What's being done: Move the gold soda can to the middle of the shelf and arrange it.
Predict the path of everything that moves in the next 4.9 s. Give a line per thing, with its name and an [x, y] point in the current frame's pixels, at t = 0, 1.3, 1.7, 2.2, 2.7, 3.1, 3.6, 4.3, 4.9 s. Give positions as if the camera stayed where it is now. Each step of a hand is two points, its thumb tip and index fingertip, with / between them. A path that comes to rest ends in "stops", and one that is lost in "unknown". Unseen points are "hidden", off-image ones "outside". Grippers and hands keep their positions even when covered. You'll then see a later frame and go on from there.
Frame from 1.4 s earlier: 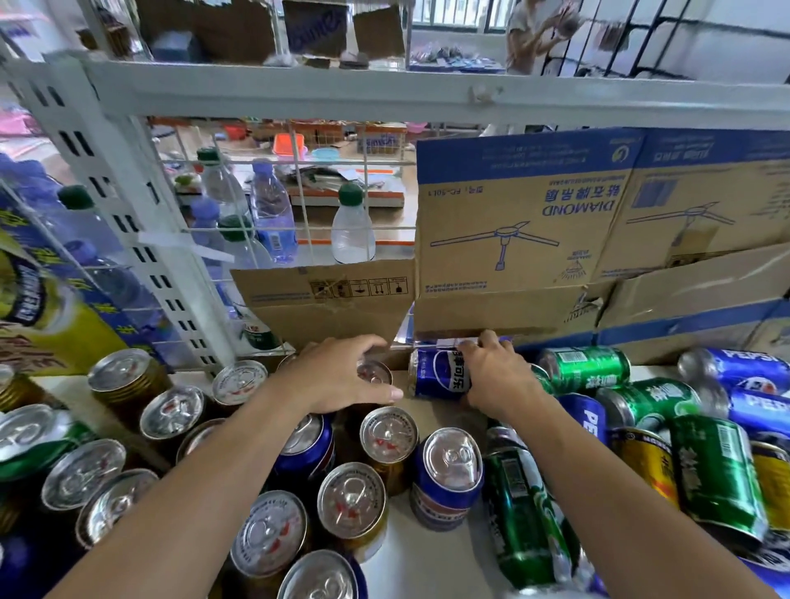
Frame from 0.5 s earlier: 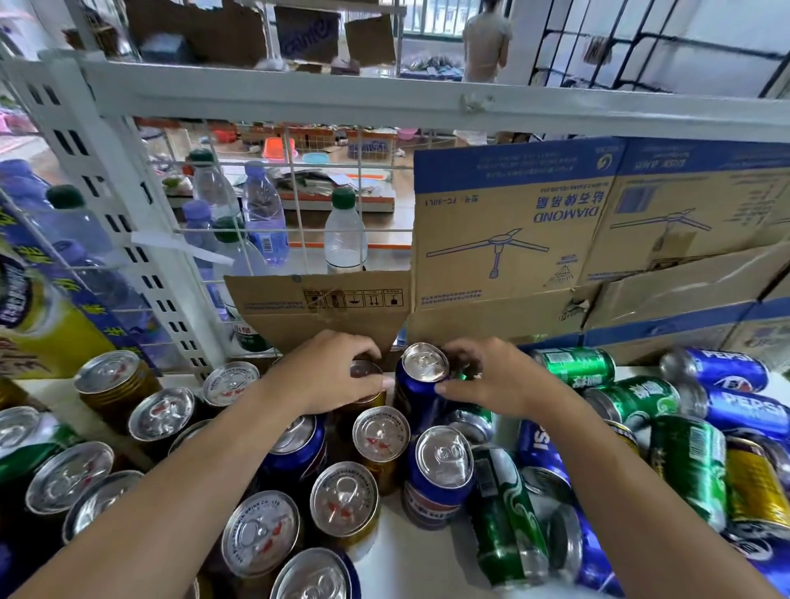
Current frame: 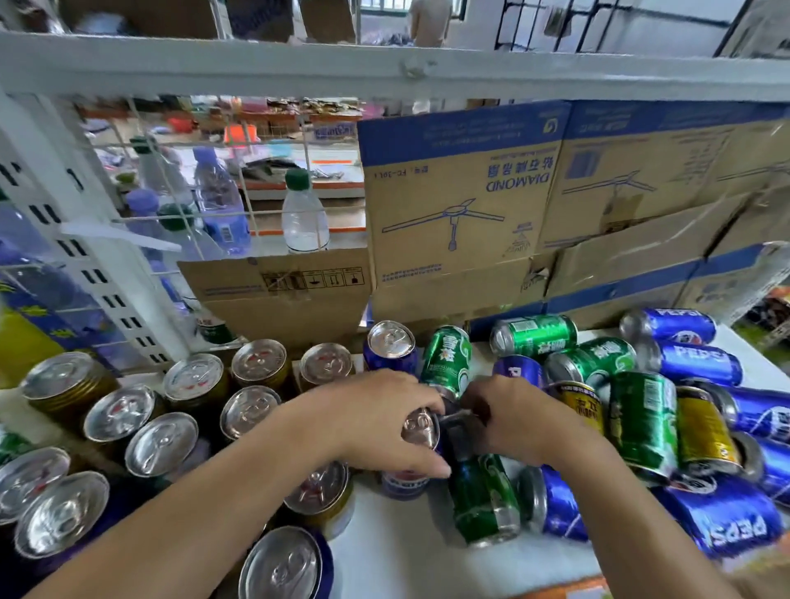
green Sprite can: [479, 488] [484, 478] [477, 476] [469, 469] [458, 488] [461, 503] stops
green Sprite can: [446, 361] [452, 392] [451, 394] [458, 380] [441, 402] [439, 405] stops
blue Pepsi can: [518, 373] [518, 373] [518, 373] [518, 373] [518, 373] [518, 373] [546, 405] [531, 397] [510, 387]
left hand: [453, 460]/[452, 403] [465, 366]/[462, 346] [478, 382]/[467, 331] [462, 400]/[464, 333] [430, 419]/[456, 360] [478, 409]/[477, 363] [525, 453]/[549, 389] [534, 386]/[543, 368] [528, 351]/[504, 346]
right hand: [460, 425]/[463, 410] [461, 495]/[476, 436] [454, 491]/[477, 442] [447, 479]/[463, 431] [446, 513]/[451, 446] [477, 489]/[468, 438] [552, 521]/[532, 454] [559, 539]/[534, 445] [533, 535]/[540, 452]

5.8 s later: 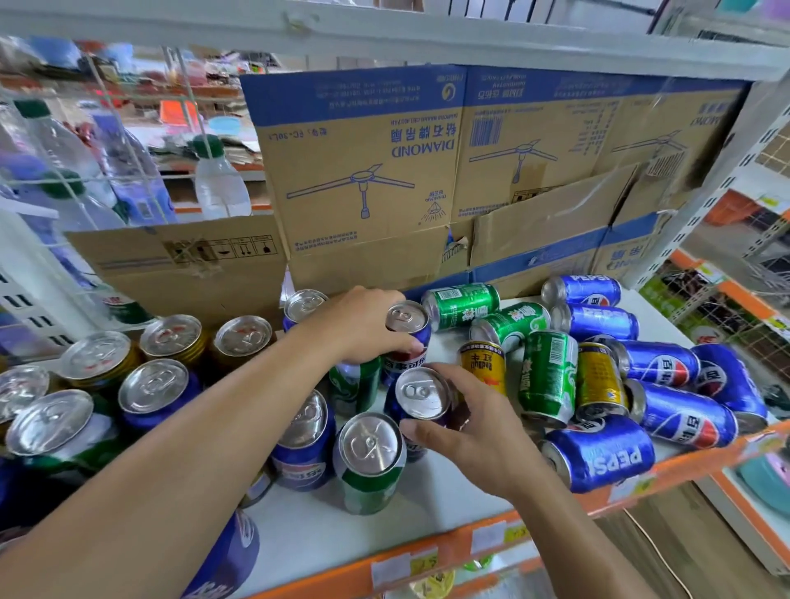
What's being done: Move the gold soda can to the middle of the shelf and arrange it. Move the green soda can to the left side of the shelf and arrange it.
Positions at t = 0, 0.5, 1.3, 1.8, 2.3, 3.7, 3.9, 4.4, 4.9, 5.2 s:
blue Pepsi can: [418, 410] [432, 439] stops
gold Red Bull can: [484, 367] [484, 367] [506, 373] [492, 384] [453, 380] [426, 383] stops
green Sprite can: [548, 377] [548, 377] [545, 373] [541, 387] [522, 376] [501, 375] stops
green Sprite can: [460, 305] [460, 305] [460, 305] [460, 305] [460, 305] [472, 305] [466, 306] [477, 311] [460, 317] [437, 321]
green Sprite can: [510, 326] [510, 326] [510, 326] [510, 326] [510, 326] [508, 332] [495, 337] [511, 334] [526, 337] [509, 342]
left hand: [425, 347]/[405, 308] [422, 327]/[392, 303] [481, 427]/[504, 357] [485, 395]/[490, 360] [439, 364]/[433, 367] [474, 313]/[469, 303] [462, 308]/[461, 297] [479, 296]/[501, 274] [478, 323]/[490, 277] [463, 338]/[452, 289]
right hand: [399, 423]/[415, 373] [420, 451]/[423, 401] [526, 424]/[515, 343] [531, 400]/[513, 354] [517, 347]/[508, 363] [512, 336]/[514, 317] [527, 349]/[512, 298] [529, 350]/[528, 304] [523, 344]/[521, 289] [503, 346]/[498, 290]

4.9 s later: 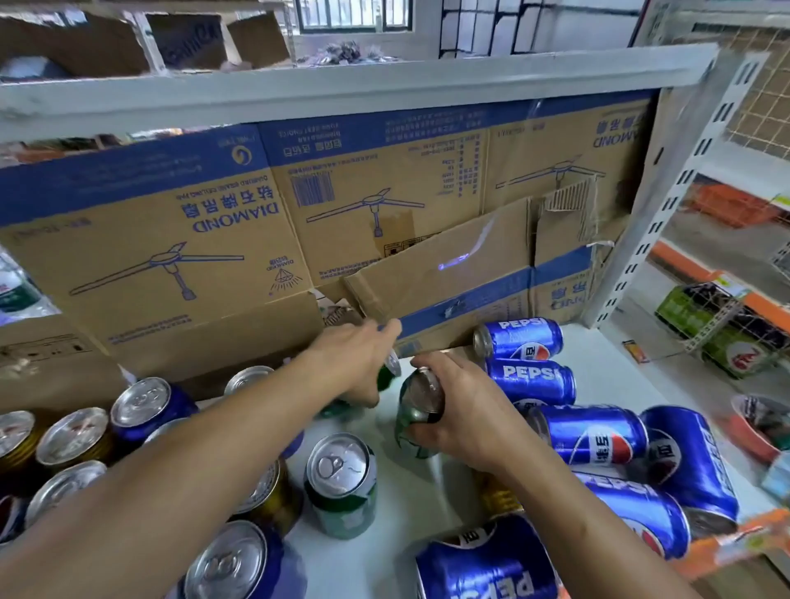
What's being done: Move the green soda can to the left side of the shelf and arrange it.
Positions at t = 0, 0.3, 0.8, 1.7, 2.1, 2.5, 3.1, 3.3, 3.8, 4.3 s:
green Sprite can: [368, 380] [328, 392] [335, 392] [334, 383] stops
green Sprite can: [421, 411] [394, 420] [399, 422] stops
gold Red Bull can: [499, 494] [499, 494] [499, 494] [473, 456] [469, 433] [479, 468] [463, 521] [442, 522] stops
blue Pepsi can: [486, 564] [486, 564] [486, 564] [486, 564] [488, 552] [477, 562] [371, 594] outside [371, 575] [371, 575]
blue Pepsi can: [588, 435] [588, 435] [588, 435] [588, 435] [588, 435] [588, 435] [588, 435] [588, 435] [579, 433] [563, 427]
blue Pepsi can: [632, 515] [632, 515] [632, 515] [632, 515] [632, 515] [632, 515] [632, 515] [632, 515] [632, 515] [653, 527]
left hand: [370, 394]/[390, 336] [334, 421]/[335, 356] [362, 399]/[360, 337] [448, 434]/[452, 406] outside/[467, 519] outside/[471, 500] outside/[372, 503] outside/[368, 481] [581, 501]/[562, 439] [625, 538]/[622, 469]
right hand: [403, 426]/[407, 355] [373, 431]/[376, 359] [389, 439]/[398, 353] [438, 504]/[454, 386] [457, 456]/[463, 377] [463, 473]/[476, 385] [439, 543]/[446, 458] [423, 556]/[432, 459] [599, 440]/[583, 392] [607, 451]/[569, 396]

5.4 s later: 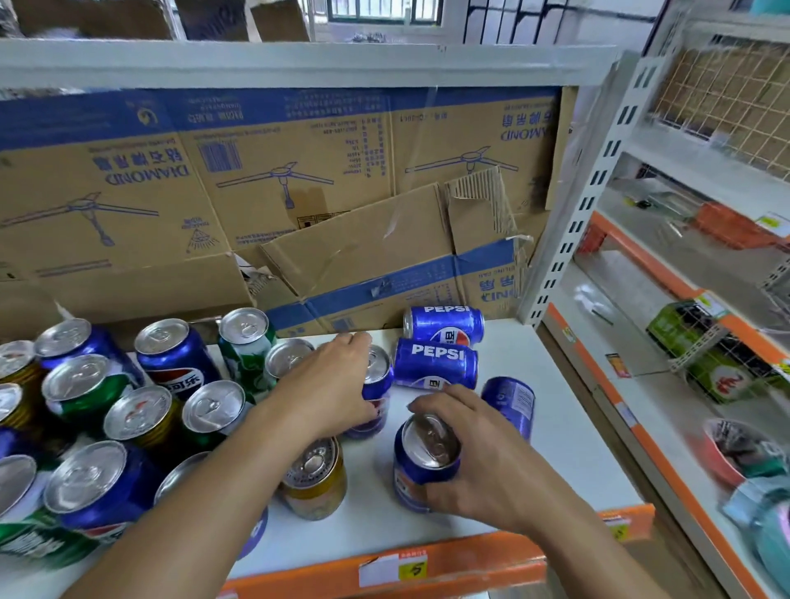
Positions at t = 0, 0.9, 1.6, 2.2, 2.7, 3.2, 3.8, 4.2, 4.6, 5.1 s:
blue Pepsi can: [368, 390] [420, 374] [420, 374] [420, 374] [420, 374] [420, 374] [392, 396] [377, 390] [370, 388] [371, 385]
blue Pepsi can: [434, 366] [445, 368] [438, 367] [418, 378] [419, 377] [421, 375] [419, 376] stops
blue Pepsi can: [443, 325] [443, 325] [443, 325] [444, 326] [466, 326] [476, 334] [490, 325] [490, 325] [466, 338] [458, 337]
left hand: [387, 402]/[375, 341] [439, 392]/[449, 341] [448, 397]/[434, 344] [433, 404]/[409, 352] [440, 396]/[405, 352] [440, 394]/[411, 347] [400, 386]/[386, 332] [384, 394]/[357, 324] [388, 385]/[366, 320] [401, 394]/[376, 335]
right hand: [410, 488]/[404, 403] [495, 462]/[480, 385] [531, 358]/[508, 389] [454, 348]/[456, 303] [446, 336]/[443, 294] [454, 327]/[454, 286] [450, 360]/[450, 322] [418, 391]/[405, 328] [441, 313]/[441, 293] [406, 379]/[402, 344]

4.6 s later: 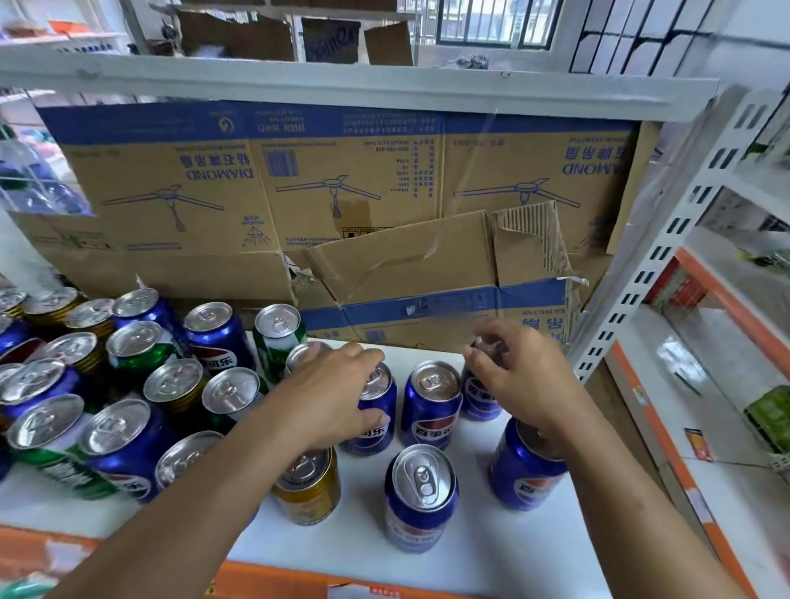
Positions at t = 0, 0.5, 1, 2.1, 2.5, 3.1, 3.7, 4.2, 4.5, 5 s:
blue Pepsi can: [128, 448] [128, 448] [128, 448] [128, 448] [128, 448] [126, 455] [122, 460] [156, 406] [329, 441] [402, 480]
blue Pepsi can: [194, 464] [194, 464] [194, 464] [194, 464] [194, 464] [155, 495] [148, 507] [232, 540] [426, 546] [495, 537]
blue Pepsi can: [421, 497] [421, 497] [421, 497] [478, 475] [476, 457] stops
blue Pepsi can: [369, 408] [374, 405] [426, 403] stops
blue Pepsi can: [432, 403] [427, 403] [440, 334] [432, 342] stops
blue Pepsi can: [528, 463] [528, 463] [528, 463] [561, 503] [561, 519] [593, 495] stops
left hand: [396, 408]/[390, 337] [406, 421]/[397, 354] [453, 423]/[448, 362] [497, 432]/[472, 444] [448, 385]/[441, 380] [132, 466]/[146, 376] [122, 483]/[165, 392] [146, 451]/[212, 341] [349, 483]/[385, 377] [419, 513]/[445, 419]
right hand: [464, 346]/[471, 324] [416, 406]/[421, 368] [426, 329]/[437, 312] [541, 499]/[539, 449] [496, 475]/[495, 384] [153, 471]/[172, 451] [130, 518]/[178, 439] [246, 526]/[287, 472] [415, 528]/[468, 478] [479, 505]/[521, 458]

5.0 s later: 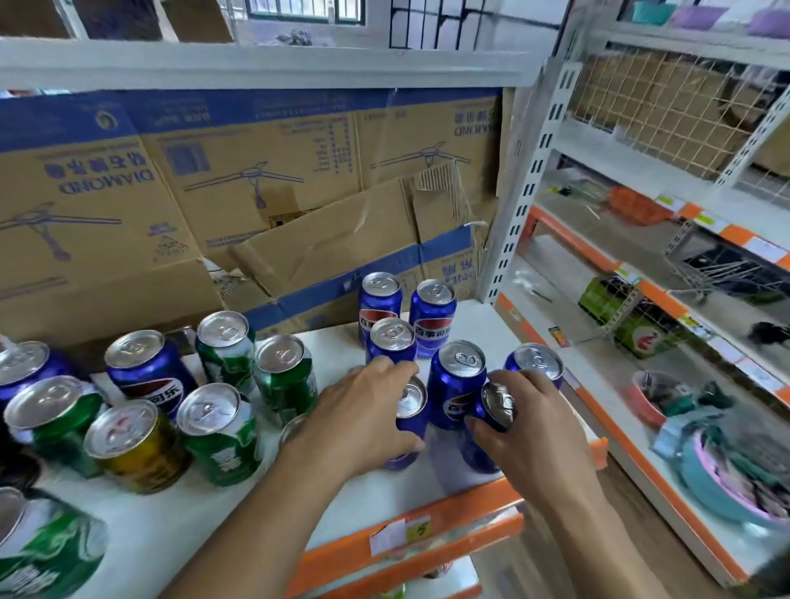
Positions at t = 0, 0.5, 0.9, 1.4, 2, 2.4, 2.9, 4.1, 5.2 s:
blue Pepsi can: [151, 373] [151, 373] [151, 373] [128, 372] [113, 347] [164, 301] [390, 253] [501, 323] hidden
green Sprite can: [285, 375] [285, 375] [285, 375] [285, 375] [285, 375] [285, 375] [285, 375] [285, 375] [274, 391]
blue Pepsi can: outside outside outside outside outside outside [252, 263] [485, 330] hidden
left hand: [429, 437]/[422, 359] [388, 395]/[363, 333] [67, 464]/[23, 415] outside outside outside [281, 288]/[285, 199] [501, 347]/[481, 320] [237, 434]/[205, 362]
right hand: [470, 411]/[487, 365] [431, 367]/[431, 344] [164, 431]/[169, 400] [106, 385]/[97, 344] [74, 355]/[83, 290] [121, 298]/[154, 228] [362, 233]/[415, 177] [491, 314]/[487, 281] [263, 376]/[246, 345]

